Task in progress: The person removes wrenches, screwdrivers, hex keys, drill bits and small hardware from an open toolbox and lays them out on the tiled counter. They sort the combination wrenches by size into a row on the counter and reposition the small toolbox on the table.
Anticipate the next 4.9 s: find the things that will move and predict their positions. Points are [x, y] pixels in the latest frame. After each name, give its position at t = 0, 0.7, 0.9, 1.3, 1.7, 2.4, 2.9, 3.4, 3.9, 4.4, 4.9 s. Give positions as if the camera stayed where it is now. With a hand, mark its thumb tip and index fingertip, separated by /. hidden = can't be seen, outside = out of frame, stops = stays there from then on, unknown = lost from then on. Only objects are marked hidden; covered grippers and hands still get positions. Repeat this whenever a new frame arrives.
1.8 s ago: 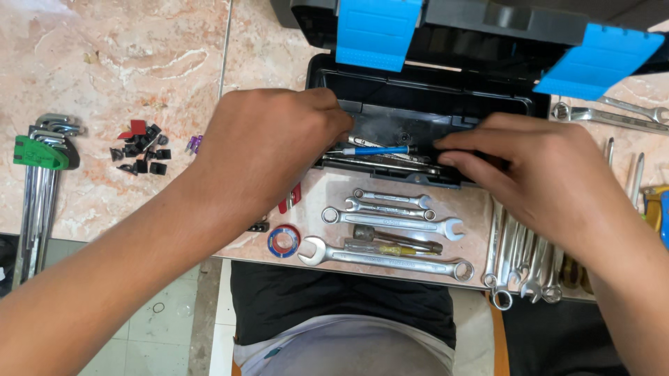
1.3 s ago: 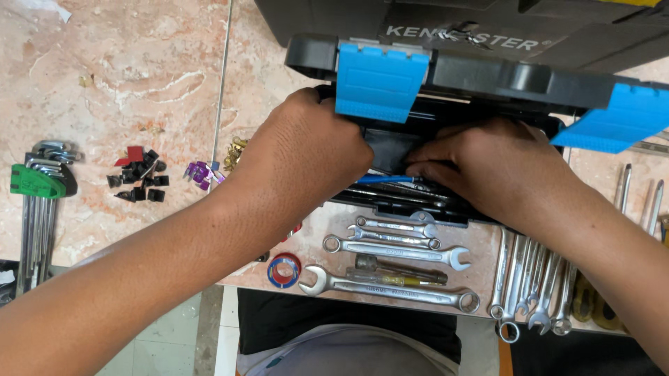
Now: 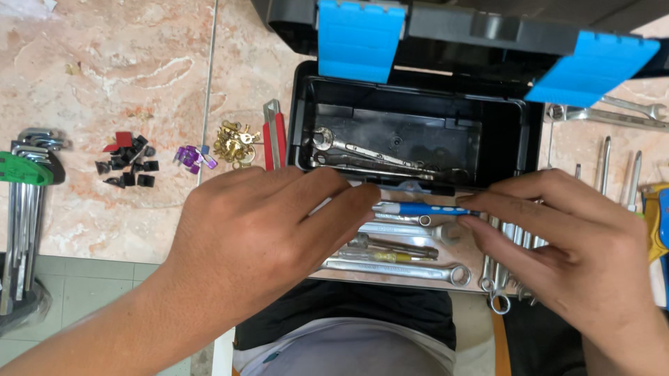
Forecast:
small black toolbox with blue latches: [416, 127] [416, 127] [416, 127] [416, 127] [416, 127] [416, 127] [438, 132] [441, 128] [430, 123] [437, 127] [437, 127]
blue precision screwdriver: [413, 209] [388, 201] [386, 196] [388, 191] [387, 192] [390, 197] stops
left hand: [355, 216]/[363, 194] [323, 211]/[322, 218] [324, 205]/[323, 212] [320, 216]/[326, 211] [322, 211]/[336, 194] [321, 231]/[339, 211] [308, 194]/[287, 135] [295, 126]/[254, 113] [318, 67]/outside [331, 109]/[300, 67] [302, 150]/[314, 144]
right hand: [475, 226]/[475, 200] [431, 219]/[431, 199] [426, 216]/[426, 196] [447, 228]/[449, 207] [434, 231]/[435, 200] [466, 237]/[468, 218] [531, 219]/[582, 167] [643, 170]/outside [497, 224]/[485, 198] [501, 209]/[492, 181] [447, 188]/[455, 178]

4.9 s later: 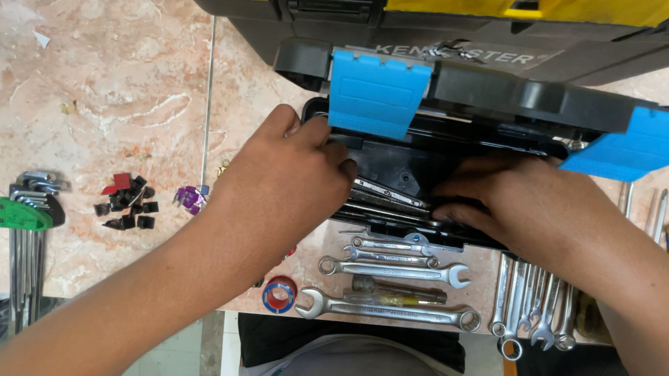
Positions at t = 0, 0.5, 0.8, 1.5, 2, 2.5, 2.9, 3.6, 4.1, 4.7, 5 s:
double-ended ring wrench: [385, 192] [382, 200] [382, 200] [488, 279] [508, 362] outside outside [639, 167] stops
left hand: [304, 188]/[315, 182] [296, 201]/[303, 199] [309, 196]/[317, 188] [419, 252]/[417, 217] [539, 322]/[538, 282] [616, 301]/[651, 246] [592, 193]/[597, 184] [552, 171]/[577, 167] [576, 304]/[583, 285] [331, 248]/[350, 216] [319, 235]/[341, 205]
right hand: [448, 220]/[457, 208] [438, 230]/[446, 216] [450, 228]/[450, 216] [556, 311]/[551, 289] outside/[503, 374] outside outside outside outside [472, 269]/[481, 242] [456, 234]/[455, 212]

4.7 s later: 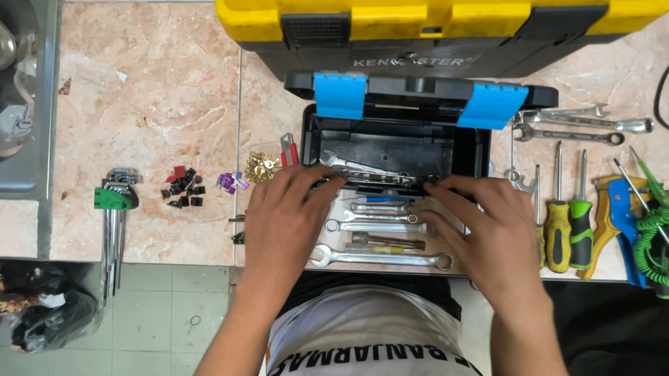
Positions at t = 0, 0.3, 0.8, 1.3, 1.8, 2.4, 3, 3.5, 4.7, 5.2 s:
double-ended ring wrench: [385, 179] [385, 179] [385, 179] [376, 161] [378, 146] [382, 212] [370, 195] [373, 194] [383, 195] [383, 195]
silver combination wrench: [364, 167] [364, 167] [364, 167] [364, 167] [364, 167] [364, 167] [364, 167] [364, 167] [367, 149] [369, 151]
left hand: [326, 201]/[338, 174] [317, 194]/[332, 170] [320, 164]/[335, 162] [319, 143]/[322, 154] [324, 143]/[327, 151] [329, 231]/[328, 210] [327, 207]/[327, 189] [330, 201]/[328, 185] [314, 140]/[320, 144] [304, 144]/[313, 143]
right hand: [435, 216]/[437, 191] [423, 194]/[420, 176] [423, 162]/[418, 151] [407, 159]/[403, 151] [408, 140]/[405, 135] [435, 217]/[432, 206] [411, 193]/[409, 184] [411, 193]/[407, 182] [406, 157]/[405, 148] [406, 160]/[409, 151]

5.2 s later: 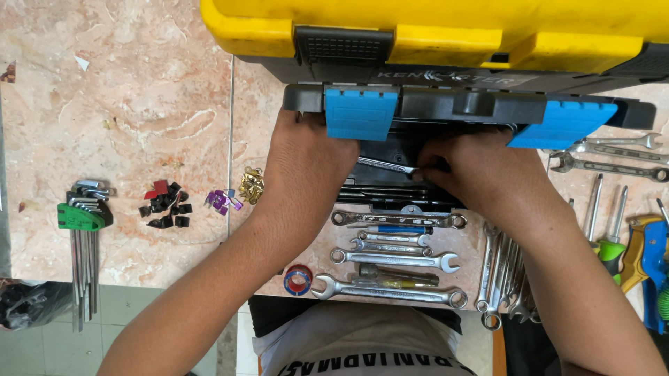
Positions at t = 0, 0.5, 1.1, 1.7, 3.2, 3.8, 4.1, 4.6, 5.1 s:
small black toolbox with blue latches: [413, 148] [413, 148] [413, 148] [413, 148] [413, 148] [413, 148] [413, 148] [433, 147] [413, 151]
silver combination wrench: [383, 164] [406, 167] [414, 247] [399, 210] stops
silver combination wrench: hidden hidden hidden hidden hidden [374, 183] [375, 177] [435, 158] [414, 227]
left hand: [307, 154]/[319, 153] [343, 170]/[340, 164] [364, 259]/[356, 243] [350, 223]/[355, 213] [322, 162]/[329, 167] [355, 162]/[364, 153] [360, 156]/[374, 141] [382, 170]/[375, 157] [372, 254]/[381, 229]
right hand: [425, 177]/[427, 164] [475, 173]/[477, 156] [460, 254]/[468, 223] [444, 220]/[450, 210] [447, 186]/[440, 174] [448, 183]/[455, 166] [452, 173]/[457, 163] [503, 157]/[503, 150] [470, 239]/[475, 217]

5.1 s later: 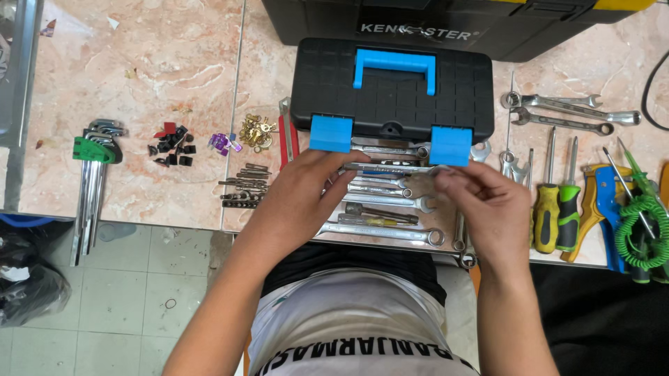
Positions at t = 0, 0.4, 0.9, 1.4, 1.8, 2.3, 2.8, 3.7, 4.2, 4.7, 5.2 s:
small black toolbox with blue latches: [392, 92] [392, 92] [392, 92] [392, 92] [392, 92] [392, 92] [392, 92] [401, 100] [401, 103] [405, 107] [407, 109]
silver combination wrench: [392, 168] [383, 188] [373, 164] [380, 157] [379, 153] [377, 152] [385, 157] stops
left hand: [352, 178]/[360, 158] [341, 196]/[351, 174] [341, 167]/[326, 150] [338, 167]/[334, 144] [336, 160]/[334, 148] [346, 167]/[333, 146] [342, 170]/[329, 148] [329, 140]/[283, 61] [334, 156]/[293, 44] [338, 155]/[328, 55] [340, 156]/[301, 29]
right hand: [443, 183]/[447, 163] [427, 201]/[433, 179] [421, 188]/[429, 162] [430, 177]/[431, 165] [434, 169]/[429, 156] [432, 165]/[428, 152] [444, 164]/[449, 153] [473, 143]/[509, 92] [467, 146]/[515, 89] [452, 169]/[520, 64] [451, 168]/[481, 116]

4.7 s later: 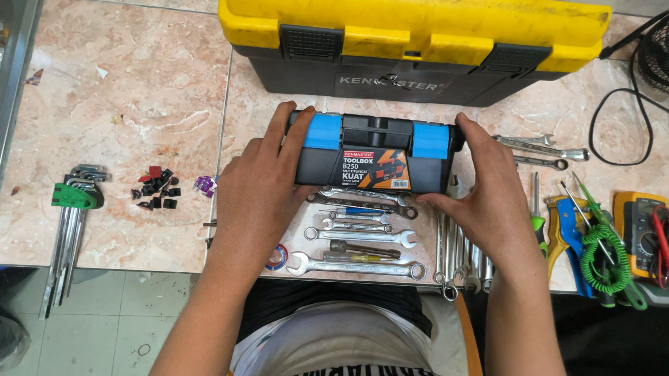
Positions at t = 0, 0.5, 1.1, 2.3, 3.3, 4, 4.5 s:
small black toolbox with blue latches: [373, 150] [375, 152] [377, 148] [374, 151] [124, 127] [176, 62] [175, 63]
left hand: [317, 193]/[305, 111] [319, 194]/[282, 91] [307, 188]/[307, 140] [313, 201]/[238, 120] [27, 200]/outside [91, 102]/[61, 83] [68, 273]/[39, 266]
right hand: [420, 203]/[463, 115] [418, 202]/[438, 157] [420, 196]/[443, 150] [428, 195]/[478, 132] [222, 158]/[211, 127] [240, 105]/[238, 86] [182, 167]/[174, 154]

